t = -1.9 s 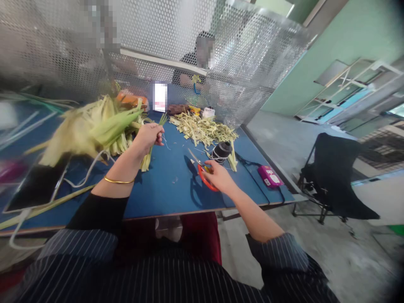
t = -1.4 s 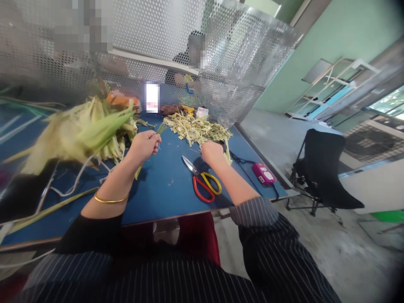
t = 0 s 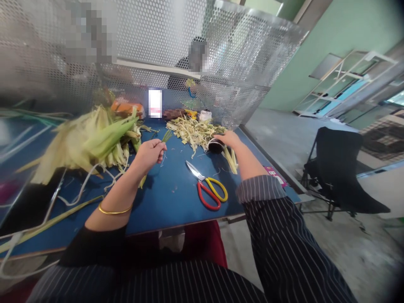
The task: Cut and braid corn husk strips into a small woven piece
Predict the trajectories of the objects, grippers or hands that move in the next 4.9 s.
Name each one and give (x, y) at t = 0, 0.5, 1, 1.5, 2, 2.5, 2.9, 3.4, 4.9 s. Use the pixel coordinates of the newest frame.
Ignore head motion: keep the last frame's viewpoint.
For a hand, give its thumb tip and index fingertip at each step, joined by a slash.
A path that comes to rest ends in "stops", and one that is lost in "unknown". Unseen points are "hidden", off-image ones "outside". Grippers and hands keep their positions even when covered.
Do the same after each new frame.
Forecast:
scissors with red and yellow handles: (206, 185) (206, 185) (202, 183) (217, 193) (200, 164) (205, 174) stops
black spool of white string: (216, 146) (224, 154) stops
small bunch of green corn husk strips: (155, 157) (155, 160) (155, 159) (153, 162) (151, 158) (157, 167) (163, 165) (174, 163) (165, 168)
left hand: (165, 145)/(165, 150) (166, 147)/(166, 152) (165, 146)/(166, 151) (165, 145)/(165, 151) (162, 144)/(163, 149) (176, 147)/(173, 153) (178, 152)/(177, 159) (185, 158)/(183, 166) (178, 151)/(181, 155)
right hand: (214, 136)/(222, 137) (225, 159)/(226, 144) (213, 194)/(207, 175) (229, 198)/(221, 188) (203, 166)/(200, 163) (183, 156)/(180, 153) (180, 156)/(179, 157) (184, 155)/(183, 155) (185, 154)/(186, 158)

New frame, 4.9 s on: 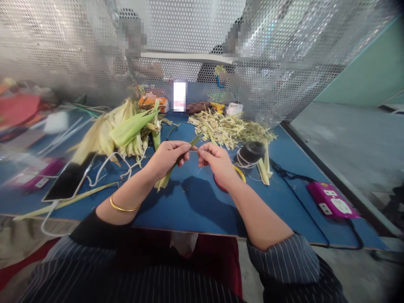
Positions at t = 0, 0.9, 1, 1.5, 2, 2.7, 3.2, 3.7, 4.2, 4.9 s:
small bunch of green corn husk strips: (176, 164) (201, 159) (197, 150) (186, 148) (200, 168) (172, 162) (188, 149) (201, 165) (188, 153) (172, 184)
left hand: (192, 146)/(196, 151) (195, 160)/(197, 168) (193, 151)/(195, 160) (186, 148)/(189, 156) (196, 167)/(197, 174) (188, 162)/(188, 167) (188, 146)/(190, 155) (196, 167)/(197, 175) (188, 151)/(189, 161) (195, 154)/(193, 162)
right hand: (200, 151)/(201, 155) (202, 150)/(205, 155) (202, 149)/(205, 155) (192, 163)/(190, 169) (204, 149)/(208, 155) (193, 160)/(195, 167) (199, 152)/(201, 156) (203, 150)/(206, 156) (192, 159)/(192, 166) (203, 157)/(200, 166)

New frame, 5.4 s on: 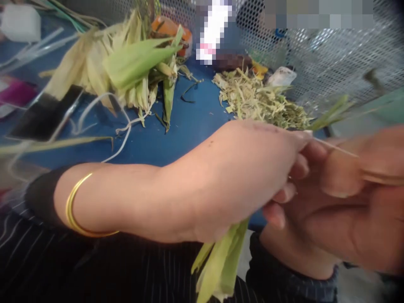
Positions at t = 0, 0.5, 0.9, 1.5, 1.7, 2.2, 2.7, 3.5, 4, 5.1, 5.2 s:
small bunch of green corn husk strips: (234, 236) (195, 169) (181, 161) (176, 160) (188, 153) (190, 154) (191, 151) (192, 155) (194, 162) (200, 159) (200, 160)
left hand: (278, 152)/(295, 167) (235, 132)/(235, 142) (216, 138)/(214, 146) (222, 158)/(218, 166) (230, 143)/(227, 151) (218, 131)/(215, 138) (217, 127)/(220, 129) (217, 128)/(217, 128) (214, 136)/(216, 137) (213, 133)/(212, 136) (215, 131)/(213, 134)

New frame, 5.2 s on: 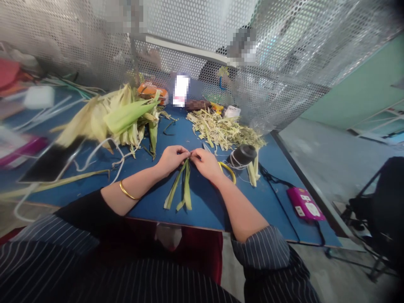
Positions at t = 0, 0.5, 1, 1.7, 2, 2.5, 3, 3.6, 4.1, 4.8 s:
small bunch of green corn husk strips: (183, 178) (183, 180) (179, 184) (177, 186) (176, 187) (176, 184) (177, 181) (176, 181) (175, 180) (172, 179)
left hand: (190, 154)/(190, 156) (189, 151)/(188, 154) (194, 156)/(191, 158) (190, 161)/(193, 163) (190, 163)/(193, 165) (193, 158)/(192, 159) (192, 155)/(192, 156) (192, 159)/(190, 157) (188, 159)/(190, 158) (187, 155)/(188, 154)
right hand: (193, 158)/(193, 162) (193, 158)/(193, 163) (193, 154)/(197, 157) (193, 153)/(196, 157) (193, 152)/(196, 157) (195, 156)/(194, 157) (192, 161)/(193, 161) (195, 156)/(194, 153) (194, 160)/(188, 149) (193, 158)/(190, 150)

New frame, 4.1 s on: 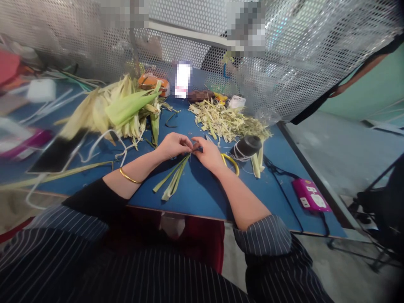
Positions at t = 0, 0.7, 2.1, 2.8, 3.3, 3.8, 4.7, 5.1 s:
left hand: (190, 151)/(192, 150) (190, 146)/(191, 146) (185, 148)/(183, 151) (190, 143)/(186, 146) (193, 143)/(190, 148) (193, 143)/(189, 149) (194, 150)/(193, 151) (194, 148)/(192, 148)
right hand: (196, 152)/(191, 140) (195, 149)/(192, 141) (205, 143)/(205, 147) (198, 141)/(199, 145) (196, 145)/(198, 148) (195, 146)/(195, 149) (202, 143)/(197, 135) (196, 151)/(192, 147)

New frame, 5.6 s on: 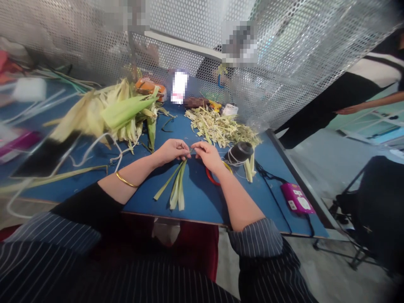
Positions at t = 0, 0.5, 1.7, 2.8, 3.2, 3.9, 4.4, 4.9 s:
left hand: (191, 153)/(189, 152) (190, 151)/(190, 152) (190, 153)/(190, 151) (188, 149)/(188, 150) (187, 150)/(188, 150) (182, 149)/(178, 152) (189, 146)/(184, 151) (188, 146)/(184, 151)

